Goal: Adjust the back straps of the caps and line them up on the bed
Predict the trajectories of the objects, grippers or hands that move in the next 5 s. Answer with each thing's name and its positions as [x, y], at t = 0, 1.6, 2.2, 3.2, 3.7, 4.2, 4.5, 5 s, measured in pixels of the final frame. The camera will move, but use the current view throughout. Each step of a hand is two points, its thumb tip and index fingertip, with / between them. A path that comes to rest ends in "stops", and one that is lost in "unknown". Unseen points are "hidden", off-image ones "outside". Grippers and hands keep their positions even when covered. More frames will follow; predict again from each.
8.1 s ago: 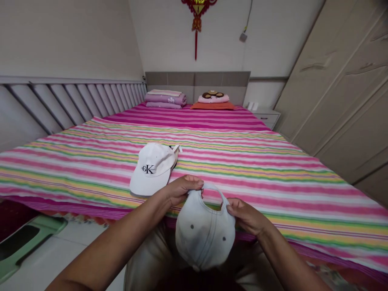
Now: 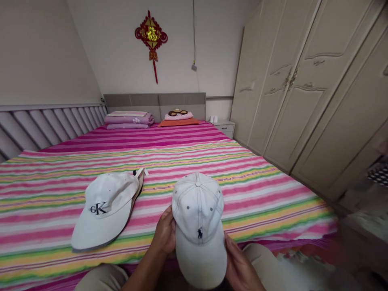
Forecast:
pale blue cap with polo logo: [199, 225] hidden [249, 179] [255, 179] stops
white CK cap: [108, 206] [108, 206] [108, 206] [108, 206] [108, 206] [107, 205] [97, 203] [114, 236]
left hand: [182, 209]/[182, 203] [190, 219]/[190, 216] [190, 219]/[191, 216] [187, 222]/[187, 219] [130, 239]/[132, 239] [123, 246]/[127, 246] [120, 247]/[123, 244] [66, 265]/[101, 246]

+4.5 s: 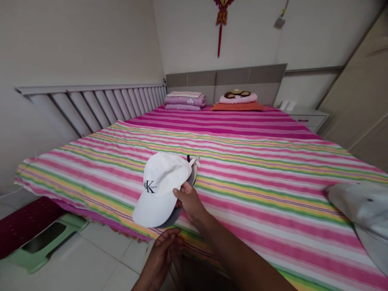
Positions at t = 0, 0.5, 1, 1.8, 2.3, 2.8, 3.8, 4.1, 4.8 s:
white CK cap: [162, 184] [178, 234] [240, 272] outside outside outside outside outside outside
left hand: [176, 234]/[178, 231] [139, 236]/[163, 230] [199, 253]/[204, 238] [197, 238]/[208, 240] [206, 231]/[222, 238] [206, 253]/[211, 231] [233, 265]/[225, 265] [234, 269]/[230, 268] [236, 282]/[233, 275]
right hand: [171, 188]/[174, 185] [222, 249]/[206, 225] [274, 271]/[255, 253] outside/[276, 276] [298, 259]/[265, 260] [309, 288]/[284, 271] outside [312, 283]/[292, 275] outside

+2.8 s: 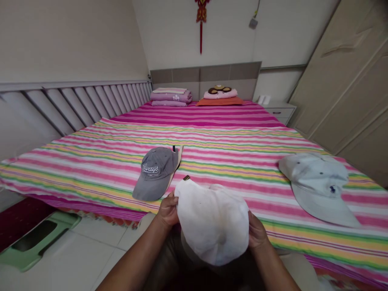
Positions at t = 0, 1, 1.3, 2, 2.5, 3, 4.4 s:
white CK cap: [212, 224] [213, 251] [210, 256] [205, 259] [204, 260] stops
left hand: [179, 201]/[184, 189] [197, 205]/[194, 208] [196, 204]/[195, 208] [194, 207]/[195, 208] [195, 207]/[196, 209] [195, 208]/[197, 211] [200, 212]/[199, 217]
right hand: [245, 213]/[235, 210] [246, 207]/[239, 213] [238, 201]/[231, 202] [213, 207]/[218, 218] [214, 208]/[215, 218] [212, 210]/[213, 220] [207, 215]/[212, 221]

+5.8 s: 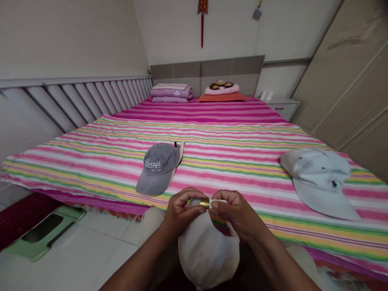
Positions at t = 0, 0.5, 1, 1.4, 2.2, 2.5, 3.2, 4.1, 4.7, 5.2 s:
white CK cap: [208, 252] [208, 252] [208, 252] [209, 252] [210, 253] [209, 253] [210, 254] [209, 256] [204, 248] [213, 243]
left hand: [205, 209]/[205, 199] [203, 207]/[204, 196] [204, 209]/[202, 198] [203, 205]/[205, 198] [202, 206]/[204, 198] [201, 205]/[203, 198] [205, 208]/[205, 200] [206, 209]/[210, 209] [197, 203]/[196, 203] [197, 193]/[196, 199]
right hand: [212, 201]/[216, 207] [213, 201]/[217, 205] [212, 203]/[218, 201] [211, 201]/[218, 200] [210, 203]/[213, 211] [208, 203]/[211, 211] [212, 205]/[218, 202] [209, 210]/[215, 204] [214, 198]/[211, 206] [231, 191]/[232, 199]

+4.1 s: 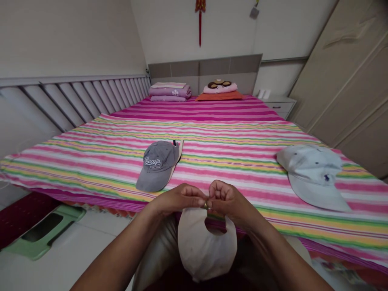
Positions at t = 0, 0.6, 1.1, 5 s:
white CK cap: [207, 245] [202, 238] [211, 234] [217, 219]
left hand: [204, 202]/[208, 202] [196, 196]/[194, 197] [196, 187]/[195, 193] [204, 190]/[215, 193]
right hand: [206, 203]/[213, 197] [211, 192]/[209, 200] [228, 185]/[229, 193] unknown

